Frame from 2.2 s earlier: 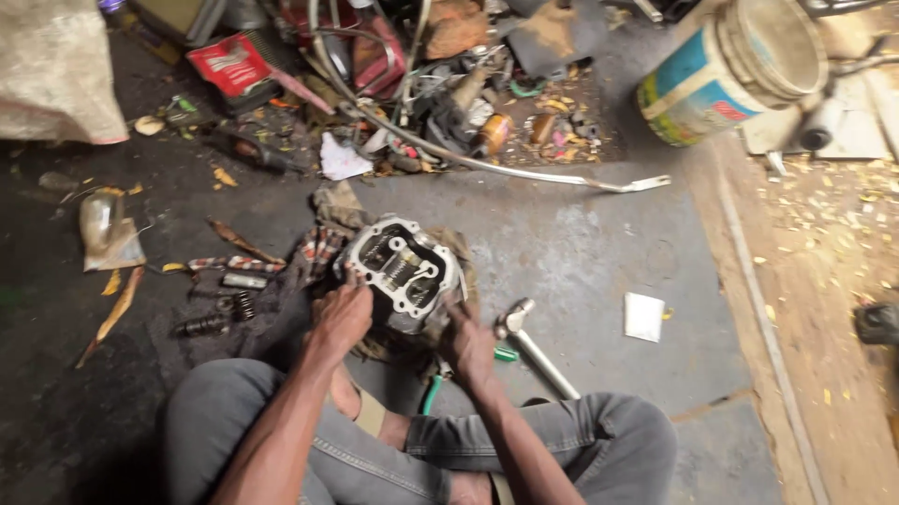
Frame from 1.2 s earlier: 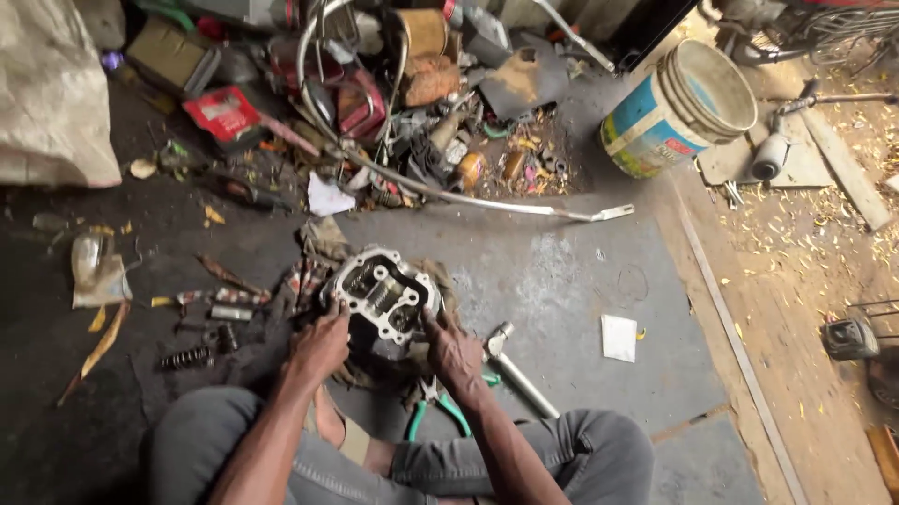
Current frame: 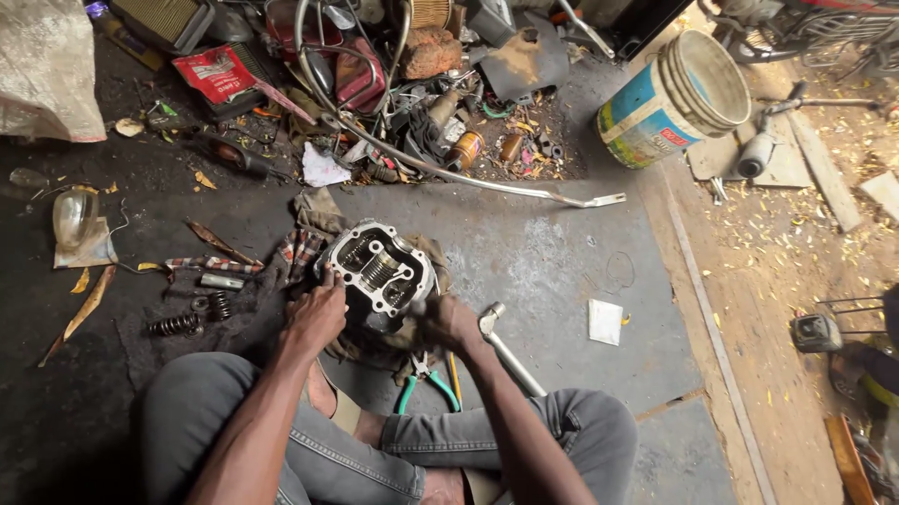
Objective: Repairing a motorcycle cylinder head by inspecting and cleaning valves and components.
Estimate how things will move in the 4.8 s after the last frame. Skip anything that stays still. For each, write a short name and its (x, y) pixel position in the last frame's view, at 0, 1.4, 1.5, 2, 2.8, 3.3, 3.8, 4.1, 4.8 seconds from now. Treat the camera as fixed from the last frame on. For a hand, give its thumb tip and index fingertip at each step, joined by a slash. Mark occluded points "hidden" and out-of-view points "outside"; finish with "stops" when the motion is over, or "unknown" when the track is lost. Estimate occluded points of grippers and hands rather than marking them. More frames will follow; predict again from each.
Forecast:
green-handled pliers: (423, 377) (423, 377) (423, 377) (423, 377) (423, 377) (423, 377) (442, 363) (483, 357) (461, 391)
crumpled light grey rag: (428, 330) (388, 385) (388, 385) (388, 385) (388, 385) (388, 385) (388, 385) (388, 385) (436, 340)
left hand: (334, 308)/(336, 274) (329, 310)/(332, 278) (327, 309)/(332, 276) (345, 308)/(347, 290) (348, 310)/(348, 272) (344, 306)/(350, 267) (344, 304)/(350, 266) (345, 303)/(350, 264) (421, 345)/(417, 341)
right hand: (417, 309)/(424, 319) (448, 350)/(456, 340) (451, 351)/(458, 341) (485, 341)/(478, 328) (471, 357)/(469, 342) (452, 349)/(449, 345) (448, 366)/(454, 356) (506, 348)/(505, 347) (459, 370)/(459, 348)

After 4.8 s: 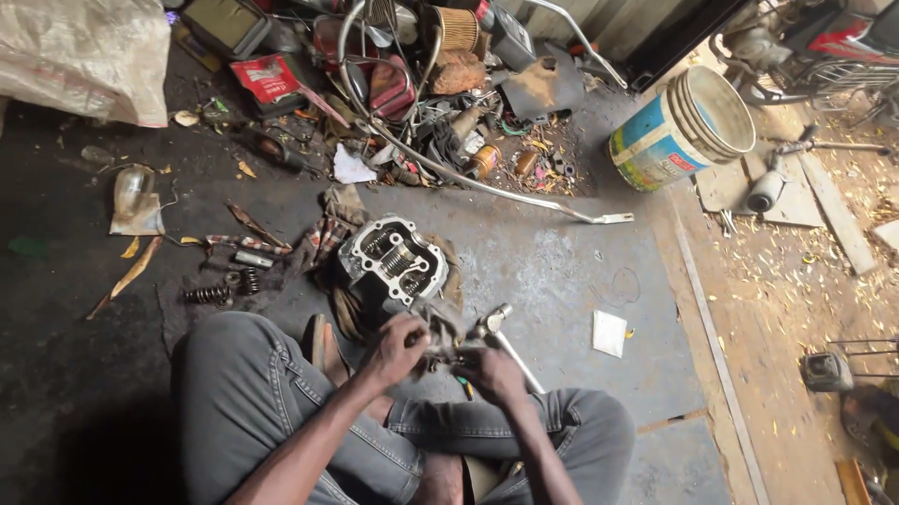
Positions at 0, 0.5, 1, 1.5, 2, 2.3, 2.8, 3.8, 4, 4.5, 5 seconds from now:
green-handled pliers: (457, 358) (470, 349) (413, 320) (394, 310) (388, 311) (393, 309) (392, 309) (393, 307) (395, 307) (425, 308) (435, 305)
crumpled light grey rag: (437, 332) (417, 365) (420, 379) stops
left hand: (422, 343)/(419, 339) (391, 361)/(390, 355) (384, 352)/(385, 310) (393, 352)/(382, 314) (390, 357)/(381, 316) (390, 359)/(381, 316) (391, 359)/(382, 316) (392, 361)/(382, 317) (393, 360)/(384, 317) (389, 355)/(383, 315) (400, 354)/(382, 314)
right hand: (455, 371)/(457, 352) (478, 350)/(477, 344) (441, 320)/(445, 333) (433, 316)/(428, 317) (428, 317)/(427, 318) (429, 315)/(428, 318) (430, 316)/(426, 314) (428, 317)/(426, 313) (427, 317)/(427, 312) (445, 312)/(444, 314) (460, 318)/(457, 314)

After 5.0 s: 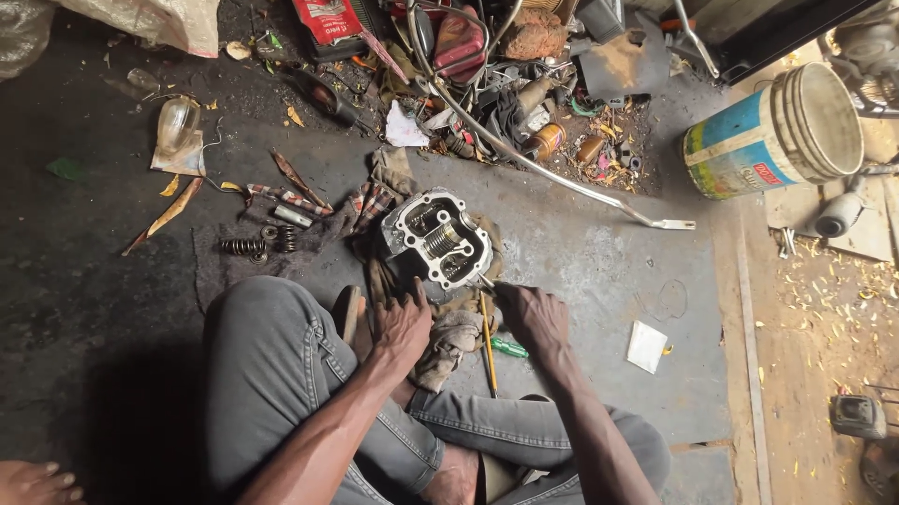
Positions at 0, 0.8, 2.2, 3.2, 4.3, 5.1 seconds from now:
green-handled pliers: (494, 288) (460, 259) (495, 279) (490, 270) (522, 269) (534, 284)
left hand: (427, 319)/(414, 276) (427, 310)/(420, 274) (439, 325)/(445, 293) (432, 325)/(438, 301) (422, 327)/(438, 290) (442, 318)/(446, 288)
right hand: (498, 294)/(494, 288) (457, 272)/(467, 285) (501, 277)/(507, 289) (468, 294)/(471, 291) (508, 282)/(497, 272) (535, 292)/(519, 284)

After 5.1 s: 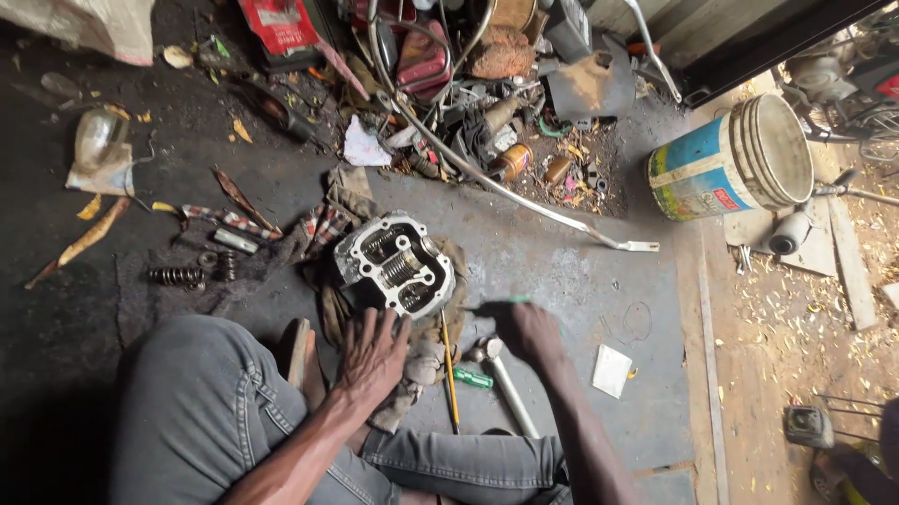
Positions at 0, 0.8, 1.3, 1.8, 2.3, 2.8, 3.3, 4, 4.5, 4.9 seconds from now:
motorcycle cylinder head: (396, 268) (406, 256) (408, 254) (407, 256) (405, 258) (407, 256) (408, 256) (410, 259) stops
green-handled pliers: (497, 309) (508, 340) (506, 335) (504, 301) (487, 296) (508, 297) (500, 291) (509, 254) stops
left hand: (402, 348)/(405, 315) (428, 320)/(435, 293) (401, 328)/(424, 305) (392, 324)/(395, 293) (390, 324)/(395, 295) (391, 325)/(396, 293) (391, 324)/(397, 295) (395, 328)/(401, 299) (423, 310)/(416, 280) (398, 318)/(393, 291)
right hand: (499, 317)/(483, 309) (510, 353)/(506, 333) (507, 349)/(501, 331) (494, 317)/(477, 306) (482, 310)/(467, 300) (502, 323)/(482, 304) (499, 302)/(474, 295) (484, 268)/(484, 265) (480, 264)/(478, 268) (502, 266)/(473, 260)

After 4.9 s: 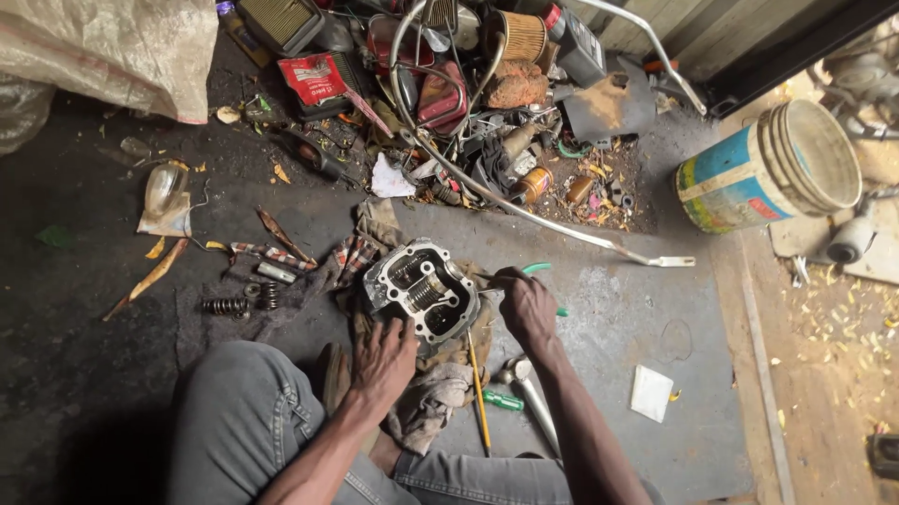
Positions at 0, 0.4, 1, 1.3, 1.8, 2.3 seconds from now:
green-handled pliers: (517, 286) (511, 285) (501, 306) (497, 307) (489, 255) (485, 245)
left hand: (413, 345)/(409, 319) (409, 356)/(411, 325) (411, 359)/(412, 333) (414, 362)/(413, 336) (417, 363)/(417, 349) (419, 365)/(420, 356)
right hand: (515, 293)/(487, 288) (497, 295)/(490, 293) (499, 304)/(486, 297) (500, 304)/(477, 299) (475, 264)/(466, 262) (481, 248)/(465, 253)

